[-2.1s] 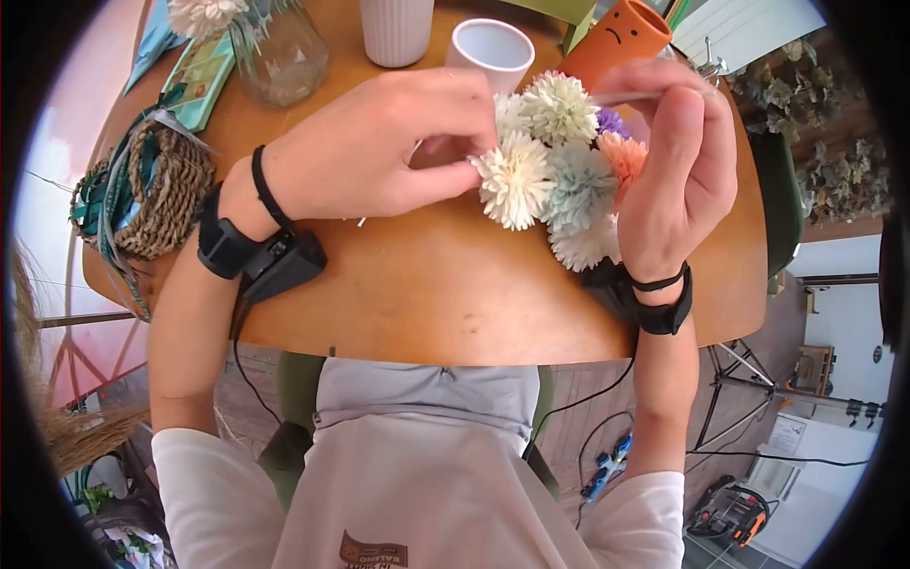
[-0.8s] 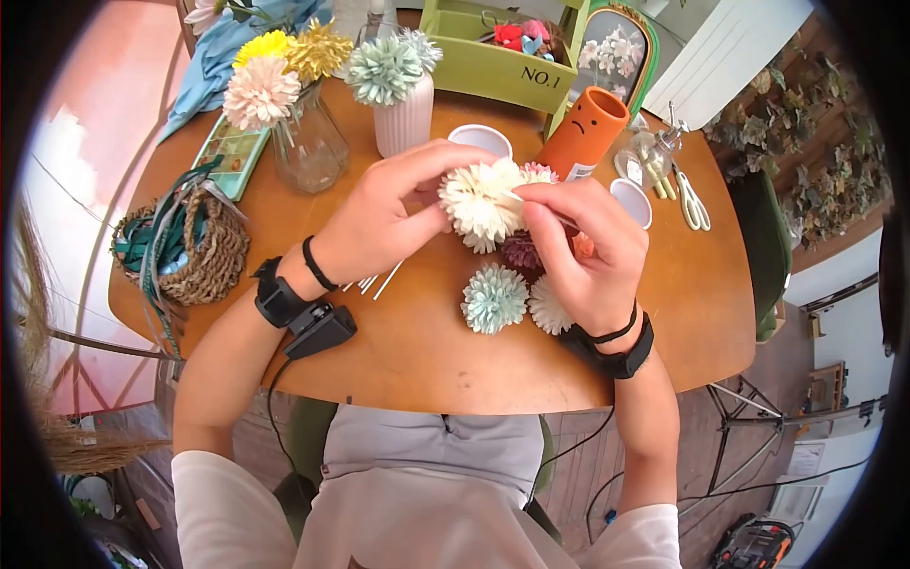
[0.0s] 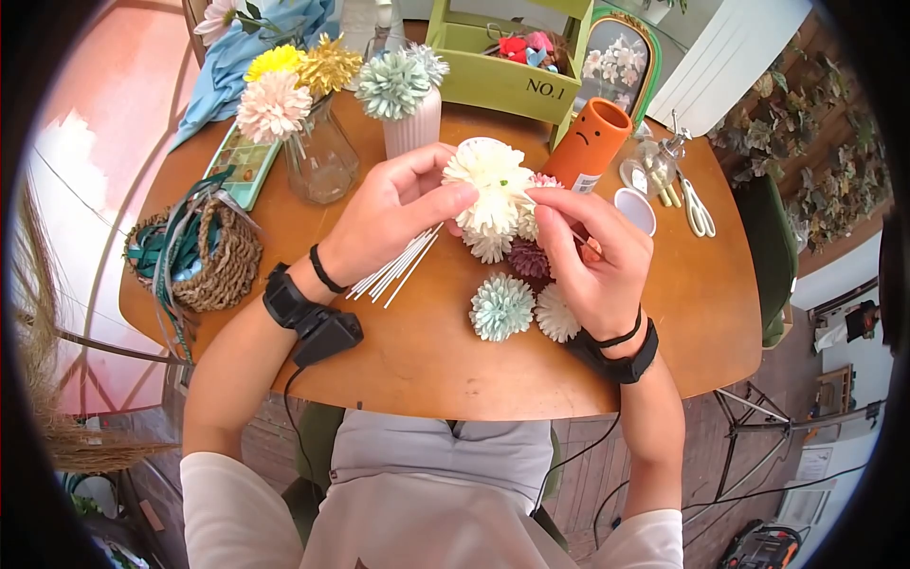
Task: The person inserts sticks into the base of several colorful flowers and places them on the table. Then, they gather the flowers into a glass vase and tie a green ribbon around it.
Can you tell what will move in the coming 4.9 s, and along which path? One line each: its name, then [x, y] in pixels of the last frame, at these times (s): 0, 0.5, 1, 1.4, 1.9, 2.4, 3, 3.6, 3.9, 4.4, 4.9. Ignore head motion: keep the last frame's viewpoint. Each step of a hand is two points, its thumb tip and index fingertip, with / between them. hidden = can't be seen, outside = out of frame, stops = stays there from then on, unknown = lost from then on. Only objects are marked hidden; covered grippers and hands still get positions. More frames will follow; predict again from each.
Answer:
cream pompom flower: [486, 186] [488, 189] [483, 187] [481, 182] [466, 158] [478, 176] [483, 178] [483, 176] [480, 173] [486, 178] [487, 181]
thin white stick: [569, 230] [567, 227] [559, 222] [559, 224] [528, 197] [606, 179] [590, 175] [559, 229] [528, 202] [520, 214] [522, 207]
left hand: [472, 190]/[482, 174] [470, 196]/[478, 171] [466, 194]/[470, 167] [461, 190]/[461, 156] [442, 158]/[447, 143] [446, 167]/[463, 158] [449, 162]/[473, 152] [446, 167]/[468, 152] [445, 165]/[467, 145] [456, 170]/[465, 159] [456, 179]/[461, 161]
right hand: [541, 212]/[537, 194] [543, 215]/[537, 197] [540, 218]/[535, 199] [538, 221]/[530, 200] [543, 208]/[535, 194] [627, 172]/[620, 160] [618, 180]/[605, 156] [532, 220]/[526, 202] [537, 216]/[533, 203] [532, 226]/[532, 217] [535, 220]/[535, 213]

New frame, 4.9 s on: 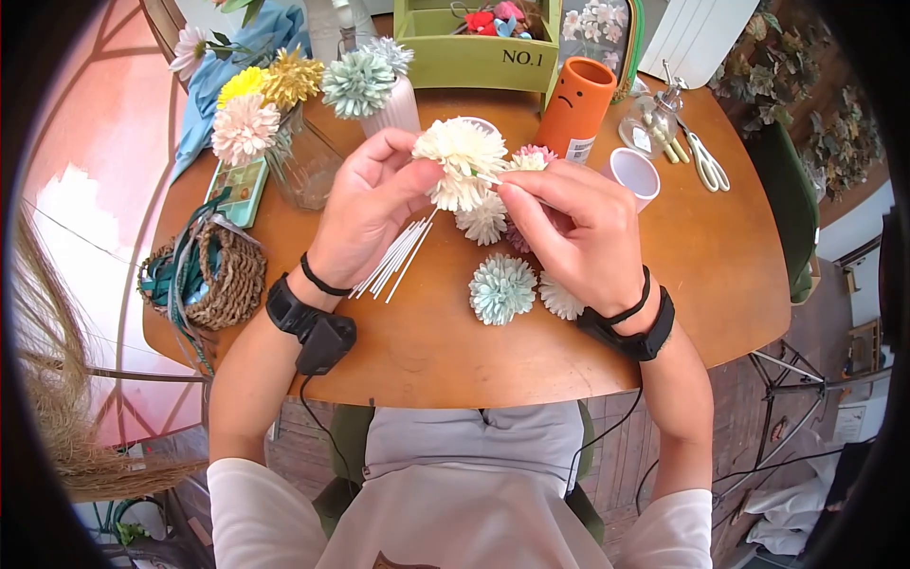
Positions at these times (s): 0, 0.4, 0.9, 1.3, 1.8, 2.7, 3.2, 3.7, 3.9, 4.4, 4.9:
cream pompom flower: [459, 162] [455, 162] [462, 169] [466, 172] [443, 155] [407, 175] [431, 164] [514, 189] [509, 185] outside [415, 27]
thin white stick: [498, 184] [498, 179] [497, 178] [497, 177] [496, 176] [487, 194] [486, 228] [454, 156] [440, 126] [403, 52] hidden
left hand: [426, 166]/[430, 147] [432, 176]/[421, 151] [442, 188]/[429, 159] [446, 193]/[432, 164] [425, 165]/[414, 147] [469, 215]/[476, 181] [455, 196]/[471, 181] [470, 219]/[477, 226] [459, 199]/[476, 208] [371, 123]/[396, 139] [357, 121]/[382, 134]
right hand: [513, 196]/[513, 188] [517, 194]/[516, 184] [514, 196]/[514, 185] [512, 197]/[512, 187] [515, 191]/[514, 180] [511, 208]/[496, 208] [496, 204]/[498, 191] [494, 209]/[501, 144] [490, 198]/[495, 142] outside [385, 30]/[414, 1]

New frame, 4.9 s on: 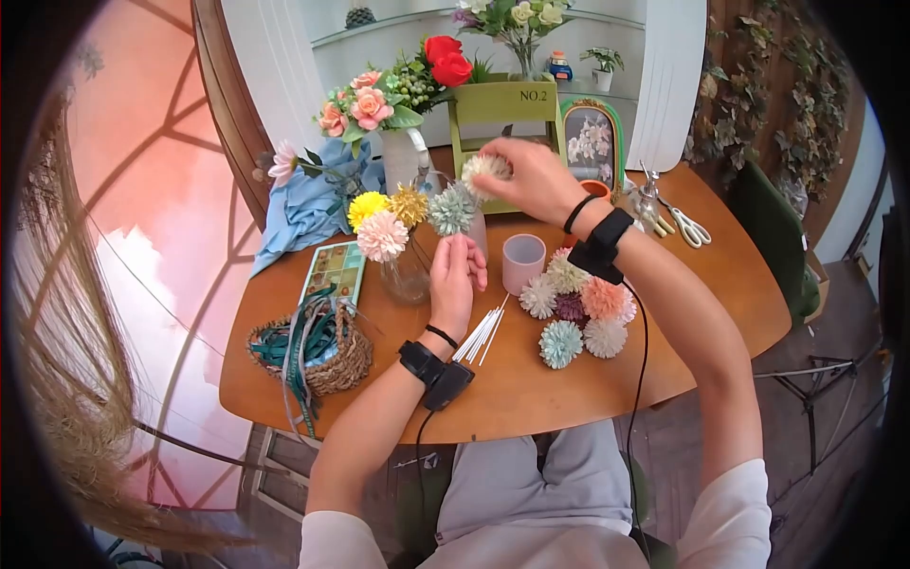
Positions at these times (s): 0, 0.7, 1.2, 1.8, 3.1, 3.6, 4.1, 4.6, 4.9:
cream pompom flower: [486, 174] [482, 202] stops
left hand: [458, 237]/[473, 247] [457, 238]/[480, 250] [466, 240]/[484, 250] [471, 242]/[485, 251] [503, 287]/[498, 287] [495, 311]/[487, 307] [493, 315]/[484, 308] [494, 307]/[486, 306] [515, 299]/[518, 294]
right hand: [480, 180]/[489, 158] [499, 180]/[498, 165] [614, 182]/[613, 180] [674, 220]/[681, 237] [671, 233]/[680, 252] [672, 233]/[683, 255] [671, 232]/[679, 248] stops

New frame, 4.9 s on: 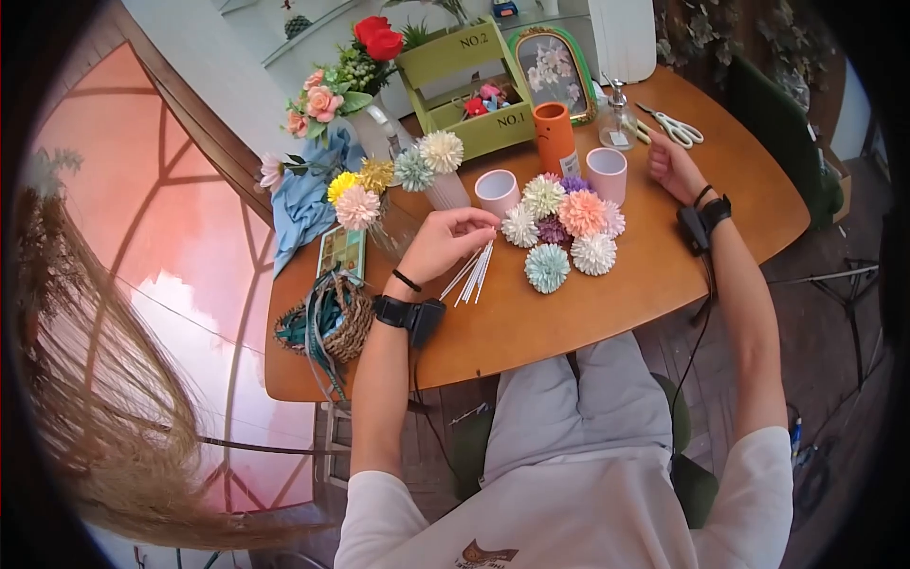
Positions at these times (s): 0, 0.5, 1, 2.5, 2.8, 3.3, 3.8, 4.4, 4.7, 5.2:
mint blue pompom flower: [547, 266] [547, 266] [547, 266] [492, 213] [487, 208] [492, 210] [491, 207] [497, 205] stops
thin white stick: hidden [508, 225] [508, 203] [543, 184] [542, 180] [540, 185] stops
left hand: [489, 233]/[493, 228] [466, 206]/[469, 208] [482, 205]/[493, 208] [464, 202]/[489, 192] stops
right hand: [651, 131]/[661, 146] [673, 101]/[681, 128] [539, 206]/[520, 197] [564, 177]/[543, 183] [557, 181]/[542, 183] [555, 187]/[540, 189] [561, 182]/[543, 187] [562, 177]/[542, 179] stops

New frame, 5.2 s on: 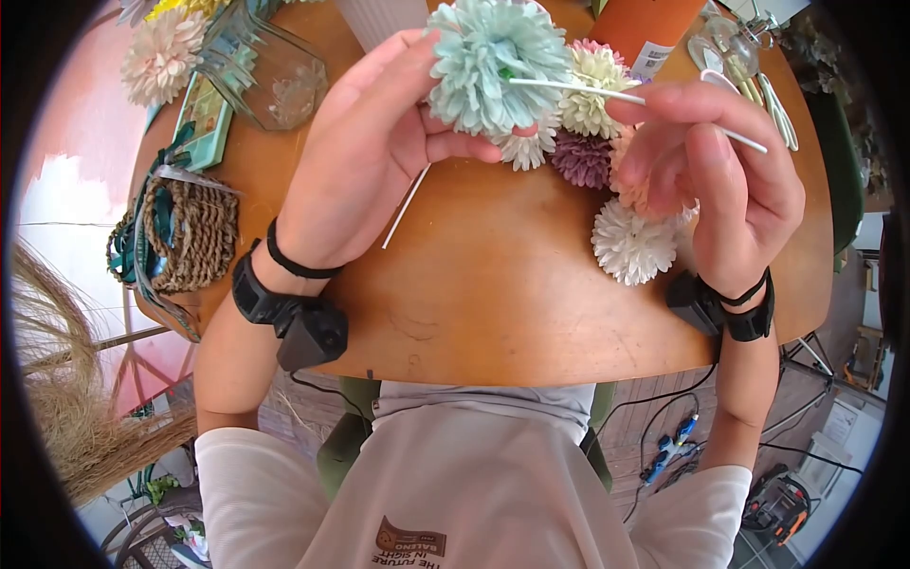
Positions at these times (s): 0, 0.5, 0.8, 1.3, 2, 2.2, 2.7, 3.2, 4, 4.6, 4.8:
mint blue pompom flower: [499, 65] [500, 62] [500, 59] [514, 72] [476, 40] stops
thin white stick: [640, 101] [647, 89] [652, 79] [651, 99] [618, 43] [616, 42] [611, 45] stops
left hand: [408, 40]/[486, 44] [422, 40]/[491, 42] [444, 43]/[496, 37] [464, 59]/[504, 48] [401, 45]/[436, 19] [406, 52]/[424, 8] [402, 55]/[418, 7] [402, 52]/[421, 8] stops
right hand: [717, 131]/[658, 85] [724, 120]/[668, 75] [724, 114]/[671, 67] [692, 119]/[632, 75] [709, 86]/[692, 50] [703, 80]/[687, 53] [699, 82]/[682, 63] stops

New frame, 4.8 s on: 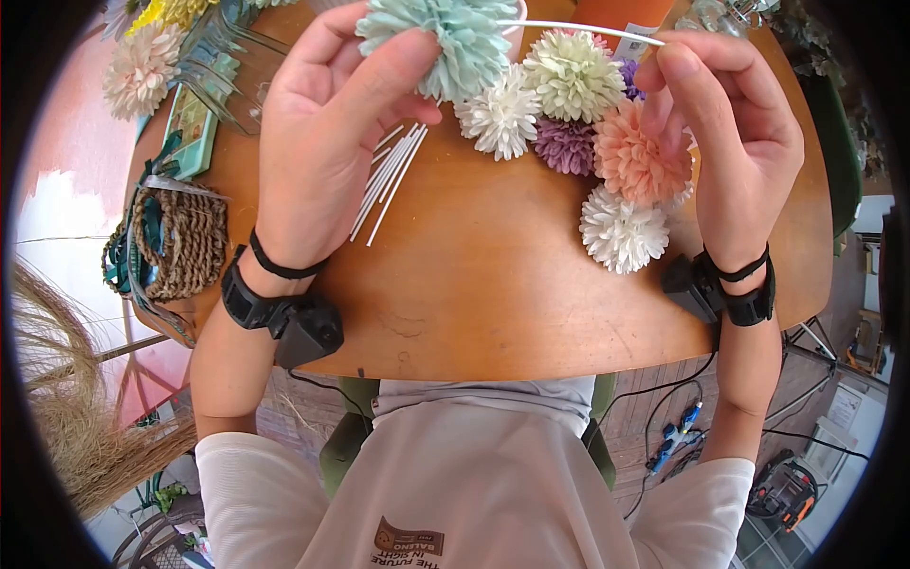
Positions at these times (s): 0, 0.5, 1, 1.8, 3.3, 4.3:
mint blue pompom flower: [439, 36] [439, 36] [416, 24] outside [415, 34] [415, 34]
thin white stick: [584, 27] [584, 28] [567, 26] [508, 17] hidden hidden
left hand: [372, 49]/[393, 6] [372, 49]/[393, 7] [380, 32]/outside outside [346, 203]/[336, 189] [494, 172]/[496, 145]
right hand: [680, 60]/[656, 40] [679, 60]/[656, 41] [664, 61]/[643, 40] [729, 78]/[691, 43] [707, 68]/[675, 41] [626, 188]/[612, 150]

